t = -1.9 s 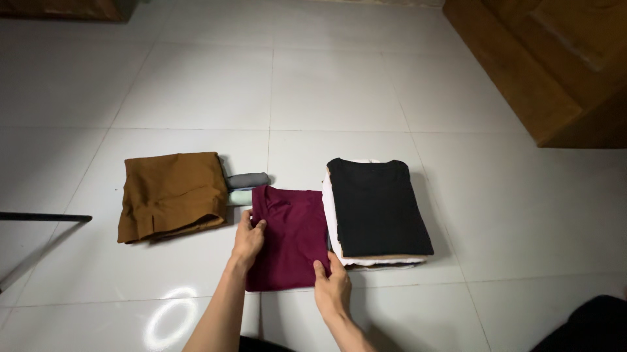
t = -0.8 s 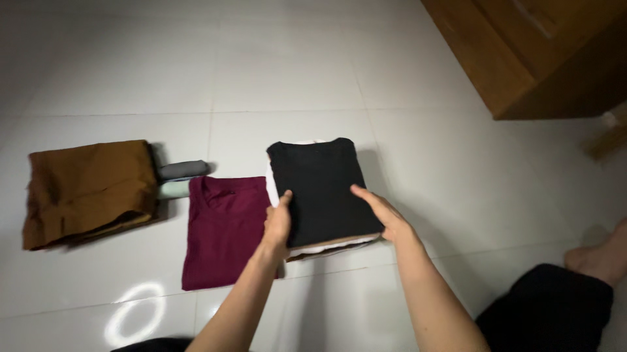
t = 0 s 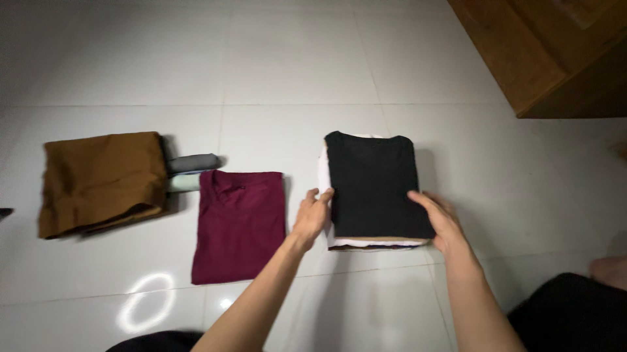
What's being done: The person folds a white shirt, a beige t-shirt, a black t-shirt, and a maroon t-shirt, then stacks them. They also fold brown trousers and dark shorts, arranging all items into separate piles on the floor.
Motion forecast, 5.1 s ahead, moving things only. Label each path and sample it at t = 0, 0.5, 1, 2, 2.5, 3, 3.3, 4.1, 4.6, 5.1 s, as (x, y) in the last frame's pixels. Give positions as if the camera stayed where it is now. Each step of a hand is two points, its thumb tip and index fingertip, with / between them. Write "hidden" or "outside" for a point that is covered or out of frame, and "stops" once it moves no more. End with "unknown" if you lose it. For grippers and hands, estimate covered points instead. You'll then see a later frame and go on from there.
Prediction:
maroon t-shirt: (240, 226) (228, 227) (252, 211) (265, 201) (266, 197) (272, 195) stops
bunch of rolled gray, blue and green socks: (191, 172) (191, 172) (191, 172) (191, 172) (191, 172) (191, 172) (191, 172) (297, 280) (356, 265) (371, 267)
left hand: (327, 189)/(315, 189) (200, 218)/(184, 221) (220, 198)/(214, 189) (238, 200)/(230, 186) (246, 232)/(221, 214) (216, 232)/(219, 214) (200, 210)/(173, 188) (243, 237)/(226, 220) (248, 236)/(236, 212) (244, 236)/(229, 200)
right hand: (412, 196)/(412, 194) (257, 235)/(277, 222) (282, 200)/(295, 192) (291, 219)/(303, 183) (261, 244)/(264, 215) (236, 210)/(239, 175) (192, 192)/(173, 142) (301, 296)/(286, 251) (368, 281)/(352, 246) (302, 270)/(296, 238)

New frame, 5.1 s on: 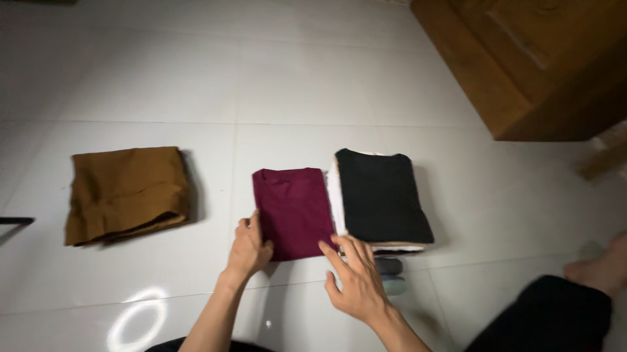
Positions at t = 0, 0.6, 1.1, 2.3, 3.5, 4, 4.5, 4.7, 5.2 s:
brown trousers: (128, 194) (128, 194) (128, 194) (119, 185) (71, 228) (101, 250) (208, 225) (247, 222) (259, 204)
left hand: (267, 244)/(253, 211) (251, 232)/(241, 211) (162, 198)/(134, 183) (148, 190)/(117, 186) (99, 217)/(120, 201) (117, 207)/(130, 196) (205, 189)/(179, 164) (181, 180)/(162, 163) (211, 195)/(206, 181)
right hand: (329, 273)/(324, 242) (285, 228)/(284, 207) (155, 161)/(155, 144) (140, 168)/(141, 146) (13, 337)/(0, 296) (67, 222)/(70, 168) (211, 192)/(181, 188) (252, 208)/(223, 201) (307, 179)/(284, 172)

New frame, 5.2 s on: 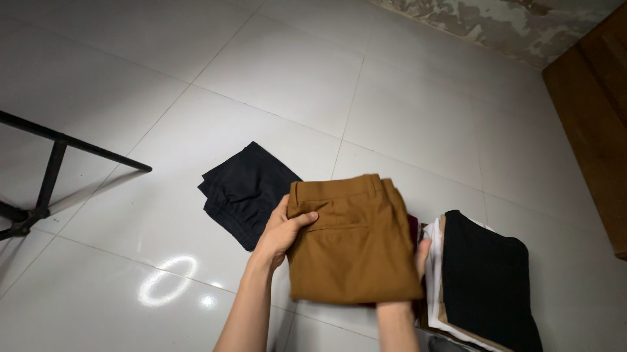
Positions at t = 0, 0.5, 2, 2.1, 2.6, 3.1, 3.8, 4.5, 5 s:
brown trousers: (353, 240) (315, 246) (302, 232) stops
dark shorts: (247, 192) (247, 192) (247, 192) (247, 192) (247, 192) (241, 162) (250, 157) (256, 169) (300, 237)
left hand: (315, 215)/(310, 196) (289, 216)/(282, 188) (266, 207)/(260, 195) (266, 208)/(261, 195) (222, 190)/(195, 188) (224, 174)/(197, 183) (236, 164)/(214, 166) (234, 141)/(228, 144) (238, 186)/(235, 166)
right hand: (418, 237)/(388, 216) (340, 248)/(360, 230) (332, 237)/(345, 212) (332, 238)/(345, 213) (287, 238)/(298, 208) (288, 242)/(299, 213) (288, 241)/(299, 212) (257, 240)/(291, 185) (335, 215)/(328, 201)

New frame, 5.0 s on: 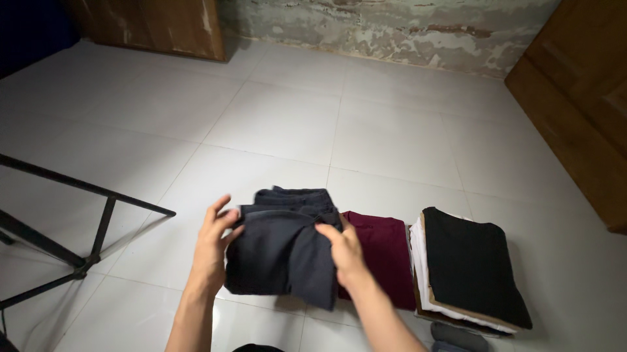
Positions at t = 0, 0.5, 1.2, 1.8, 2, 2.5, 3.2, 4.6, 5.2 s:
dark shorts: (286, 246) (303, 264) (303, 256) (297, 249) (297, 247) stops
left hand: (234, 215)/(233, 203) (277, 240)/(275, 234) (274, 234)/(296, 234) (269, 236)/(266, 235) (266, 246)/(262, 246) (274, 242)/(274, 213) (294, 244)/(294, 216) (432, 278)/(432, 243) (449, 309)/(448, 266)
right hand: (318, 228)/(313, 219) (323, 235)/(317, 229) (353, 238)/(328, 238) (316, 251)/(330, 235) (321, 251)/(334, 237) (314, 253)/(327, 225) (290, 255)/(302, 226) (451, 263)/(461, 237) (457, 310)/(456, 262)

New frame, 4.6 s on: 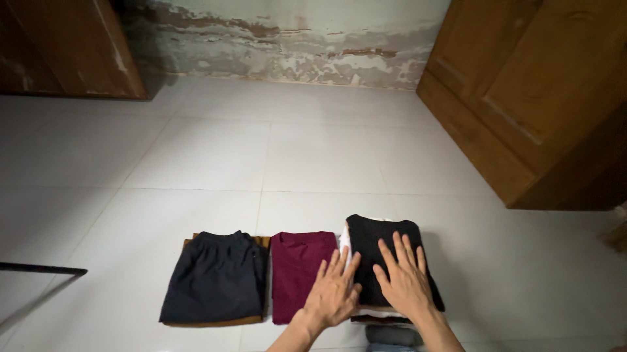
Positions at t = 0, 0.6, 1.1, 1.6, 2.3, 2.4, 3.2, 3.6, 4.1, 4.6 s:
black t-shirt: (389, 259) (389, 259) (391, 253) (393, 253) (410, 272) (395, 268) (311, 279) (306, 278) stops
left hand: (358, 286)/(355, 252) (379, 313)/(374, 271) (377, 294)/(364, 267) (339, 251)/(385, 247) (359, 230)/(390, 232) (355, 227)/(384, 232) (290, 267)/(279, 257) (288, 274)/(275, 266) (277, 271)/(265, 266) (298, 275)/(289, 249)
right hand: (375, 268)/(381, 241) (385, 313)/(380, 266) (403, 294)/(395, 269) (411, 285)/(405, 264) (469, 268)/(436, 272) (440, 250)/(422, 248) (340, 265)/(343, 243) (329, 273)/(340, 251) (333, 270)/(341, 251) (322, 275)/(315, 244)

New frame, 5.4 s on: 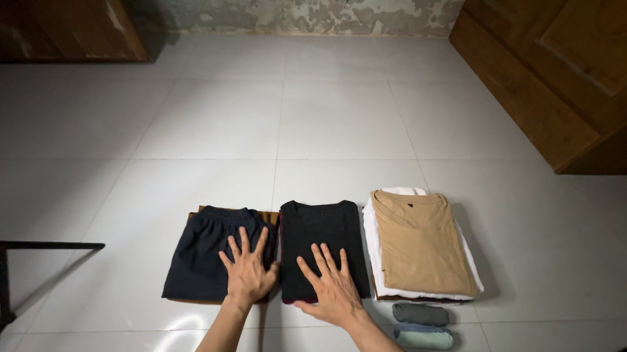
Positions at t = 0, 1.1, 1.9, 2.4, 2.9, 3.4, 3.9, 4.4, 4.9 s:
beige t-shirt: (422, 244) (422, 244) (419, 231) (423, 229) (424, 242) (334, 205) (322, 243) stops
left hand: (278, 264)/(264, 226) (385, 282)/(377, 249) (395, 252)/(372, 236) (374, 219)/(421, 214) (373, 215)/(431, 211) (290, 201)/(318, 192) (294, 247)/(293, 236) (291, 216)/(283, 214) (284, 220)/(270, 205)
right hand: (295, 305)/(298, 256) (409, 289)/(408, 259) (440, 268)/(432, 250) (438, 264)/(435, 245) (493, 222)/(443, 228) (373, 195)/(383, 165) (357, 240)/(359, 211) (351, 225)/(363, 209) (348, 226)/(364, 199)

